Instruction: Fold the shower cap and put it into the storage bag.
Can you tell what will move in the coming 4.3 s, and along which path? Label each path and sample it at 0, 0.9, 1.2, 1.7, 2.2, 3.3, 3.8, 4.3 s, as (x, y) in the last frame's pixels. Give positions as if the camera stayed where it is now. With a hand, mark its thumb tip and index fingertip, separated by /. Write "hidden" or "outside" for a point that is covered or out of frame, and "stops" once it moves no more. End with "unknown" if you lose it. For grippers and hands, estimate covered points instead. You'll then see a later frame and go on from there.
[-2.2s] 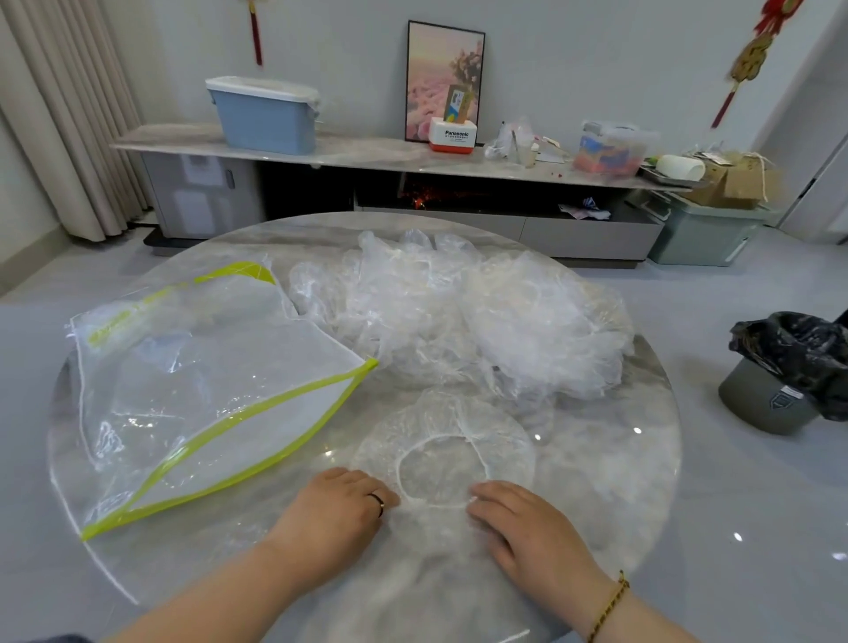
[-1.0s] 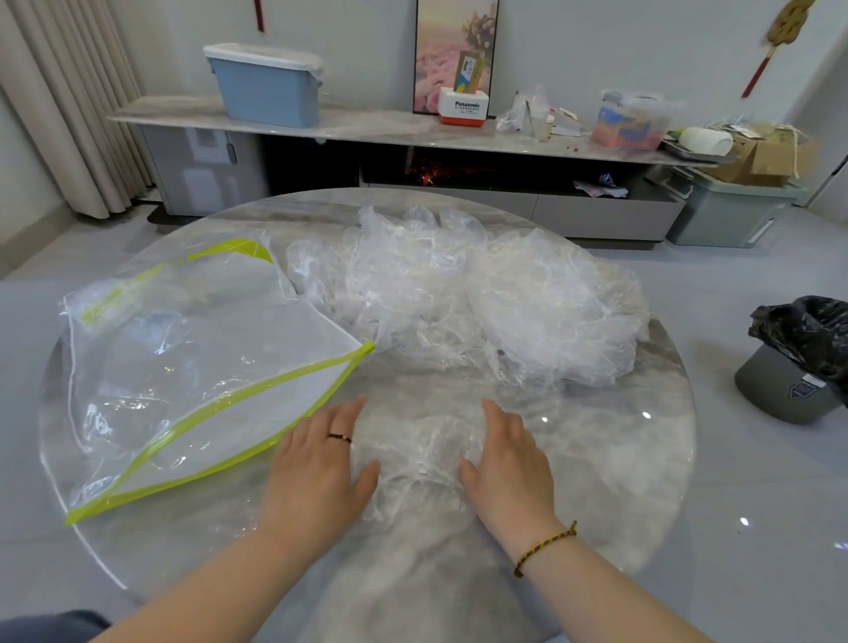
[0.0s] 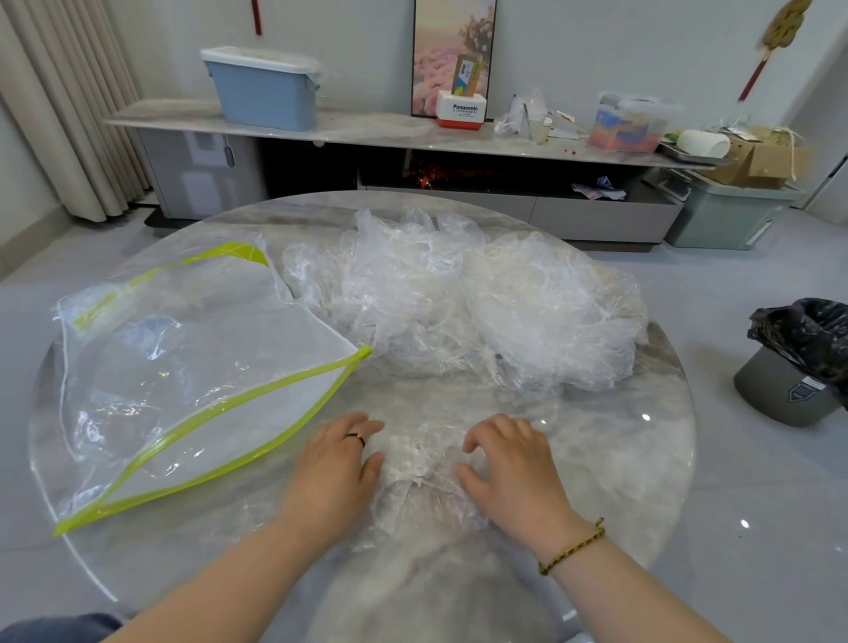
clear plastic shower cap: (421, 475) (423, 482) (429, 471) (432, 451) (424, 460) (419, 479) (418, 465) (411, 486)
left hand: (394, 434)/(387, 400) (401, 473)/(394, 475) (388, 537)/(417, 509) (400, 509)/(414, 503) (412, 466)/(370, 492) (399, 552)/(435, 450) (400, 473)/(406, 457) (389, 440)/(381, 414)
right hand: (449, 450)/(451, 438) (415, 579)/(419, 515) (454, 546)/(428, 480) (444, 479)/(456, 506) (450, 469)/(461, 481) (423, 522)/(421, 491) (449, 476)/(439, 462) (443, 460)/(440, 476)

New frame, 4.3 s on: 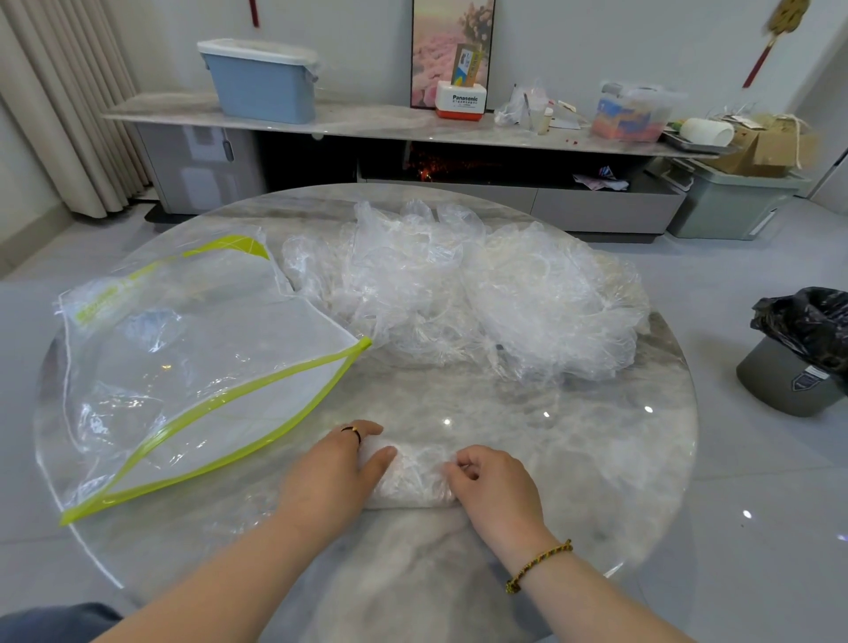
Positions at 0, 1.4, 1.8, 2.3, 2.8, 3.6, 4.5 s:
clear storage bag with green zipper: (193, 367) (193, 367) (181, 366) (179, 414) (249, 407) (242, 400) (242, 396)
clear plastic shower cap: (412, 475) (393, 444) (311, 467) (246, 417) (215, 388) (219, 301) (198, 303)
left hand: (390, 429)/(383, 405) (273, 415)/(261, 362) (229, 399)/(245, 406) (124, 341)/(123, 336) (66, 350)/(45, 358) (78, 345)/(98, 364) (71, 347)/(70, 366)
right hand: (444, 449)/(442, 465) (393, 418)/(393, 425) (304, 420)/(297, 429) (245, 371)/(246, 381) (220, 358)/(219, 364) (231, 280)/(231, 269) (184, 285)/(195, 292)

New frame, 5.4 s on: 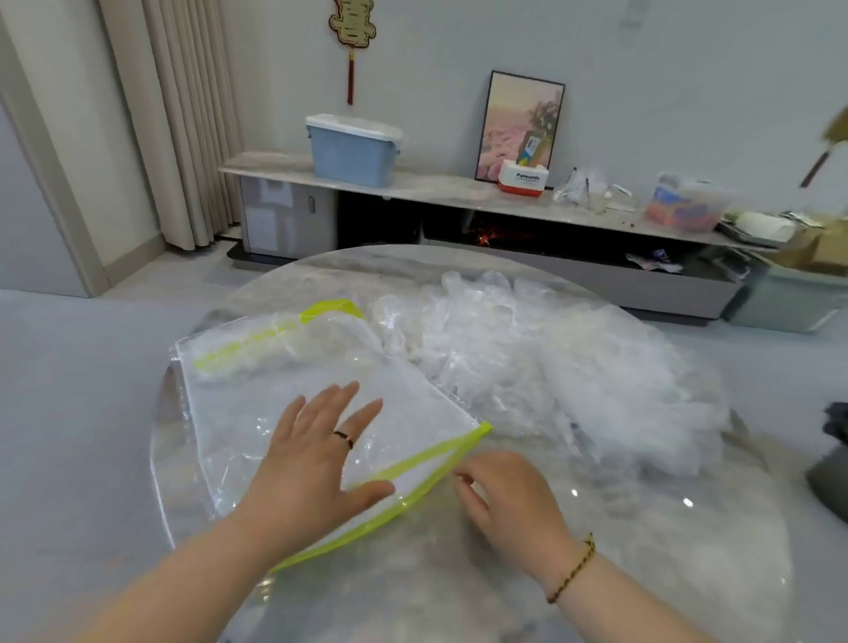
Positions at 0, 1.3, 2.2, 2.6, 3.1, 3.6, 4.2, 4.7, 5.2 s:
clear storage bag with green zipper: (311, 418) (300, 405) stops
clear plastic shower cap: hidden (538, 473) (493, 513) (505, 517) (495, 545) (502, 571) (496, 571) (502, 582) (504, 573)
left hand: (394, 481)/(376, 397) (454, 548)/(507, 451) (424, 551)/(446, 539) (449, 499)/(440, 539) (445, 493)/(439, 458) (430, 533)/(430, 474) (484, 571)/(453, 575) (491, 538)/(474, 474) (455, 620)/(492, 556)
right hand: (452, 481)/(451, 496) (535, 570)/(508, 551) (569, 576)/(552, 574) (576, 530)/(572, 541) (560, 527)/(548, 511) (575, 564)/(572, 565) (515, 578)/(498, 568) (534, 613)/(525, 565) (566, 588)/(545, 527)

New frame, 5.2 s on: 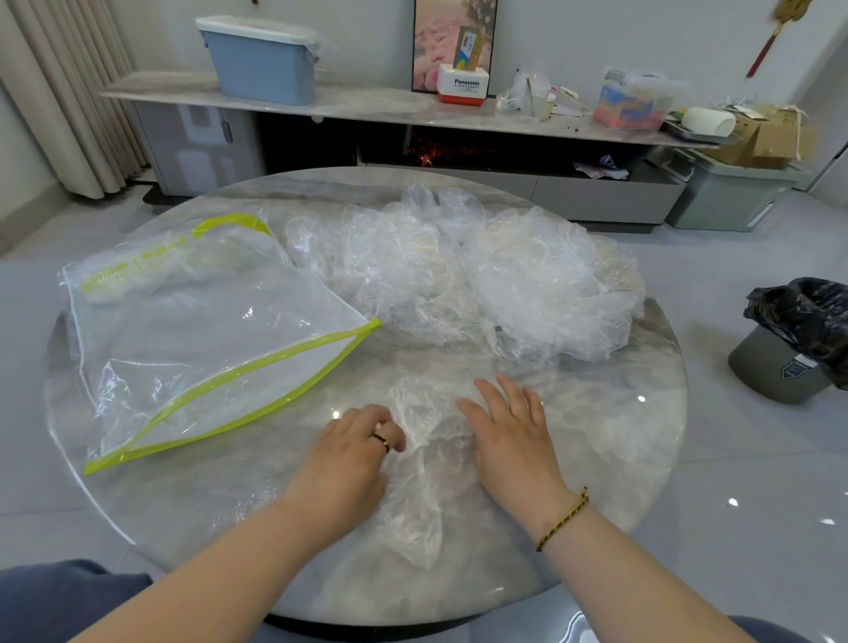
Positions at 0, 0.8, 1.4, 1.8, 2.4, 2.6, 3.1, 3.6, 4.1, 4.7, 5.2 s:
clear plastic shower cap: (421, 464) (403, 419) (412, 419) (410, 408) (419, 416) (423, 408) (433, 418) (436, 418) (424, 415) (410, 406) (374, 430)
left hand: (375, 509)/(403, 450) (390, 519)/(380, 505) (402, 457)/(380, 444) (399, 469)/(398, 446) (375, 472)/(393, 454) (385, 443)/(383, 460) (411, 415)/(404, 394) (436, 437)/(417, 390) (419, 417)/(416, 426) (319, 361)/(321, 347) (206, 392)/(229, 375)
right hand: (484, 470)/(461, 421) (423, 455)/(419, 464) (437, 425)/(444, 385) (422, 467)/(404, 461) (438, 451)/(415, 402) (448, 431)/(430, 414) (454, 416)/(452, 421) (436, 420)/(454, 379) (432, 402)/(439, 402) (427, 380)/(429, 390) (402, 393)/(409, 409)

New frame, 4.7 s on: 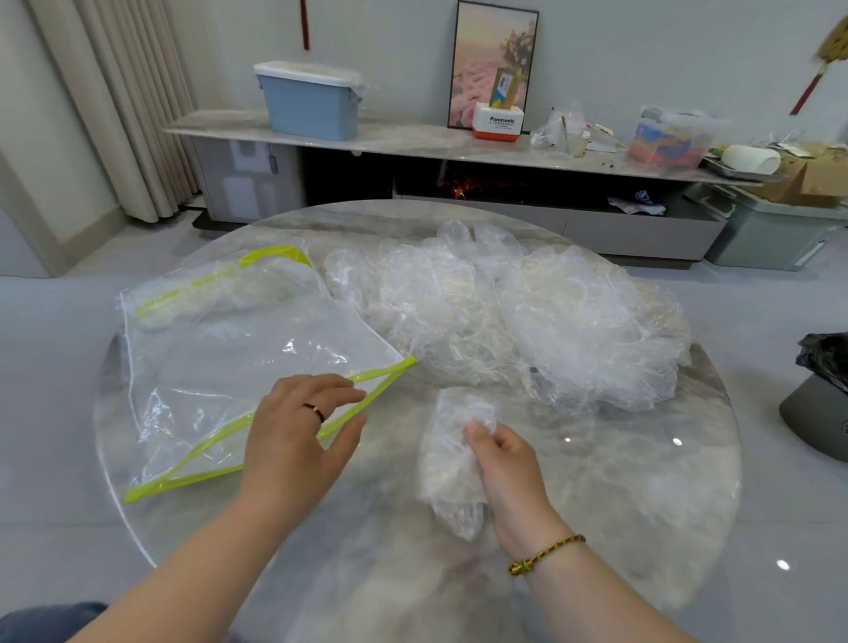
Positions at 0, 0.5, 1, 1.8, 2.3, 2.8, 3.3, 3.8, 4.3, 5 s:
clear storage bag with green zipper: (245, 361) (235, 356) (247, 395) (305, 426) (308, 402) (309, 401) (317, 402) (268, 388) (254, 360) (247, 357)
clear plastic shower cap: (453, 461) (418, 488) (327, 470) (256, 302) (274, 283) (256, 279) (270, 277) stops
left hand: (359, 404)/(362, 389) (246, 424)/(269, 409) (306, 410)/(327, 413) (168, 327)/(162, 323) (159, 328)/(162, 314) (161, 326)/(169, 314) (165, 326)/(170, 316) (332, 417)/(325, 367) (284, 445)/(297, 407) (338, 407)/(327, 382)
right hand: (462, 424)/(465, 436) (438, 437)/(445, 455) (359, 397)/(355, 418) (299, 332)/(300, 347) (294, 285)/(298, 285) (267, 304)/(270, 301) (277, 298)/(280, 277) (381, 434)/(376, 436) (523, 392)/(535, 362) (576, 359)/(575, 355)

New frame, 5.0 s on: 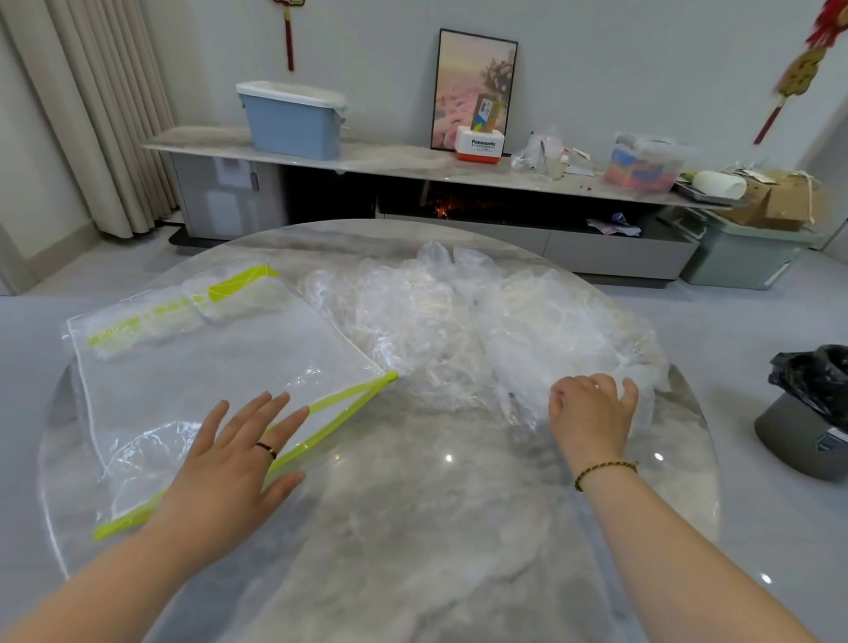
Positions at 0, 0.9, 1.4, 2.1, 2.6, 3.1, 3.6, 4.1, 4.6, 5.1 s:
clear plastic shower cap: hidden (411, 522) (383, 541) (354, 565) (336, 529) (355, 538) (369, 539) (318, 529) (330, 531) (340, 527)
clear plastic shower cap: hidden (472, 492) (528, 495) (524, 564) stops
left hand: (304, 442)/(296, 412) (306, 579)/(308, 579) (272, 642)/(282, 625) (292, 565)/(287, 576) (269, 504)/(265, 453) (354, 582)/(370, 469) (311, 488)/(316, 458) (264, 550)/(251, 553) (318, 577)/(319, 567) (332, 573)/(351, 526)
right hand: (554, 385)/(553, 380) (492, 615)/(474, 539) (612, 488)/(597, 448) outside/(395, 591) (401, 509)/(399, 488) (359, 566)/(359, 558) (447, 515)/(442, 514) (468, 526)/(465, 499) (342, 625)/(329, 619) (333, 639)/(336, 538)

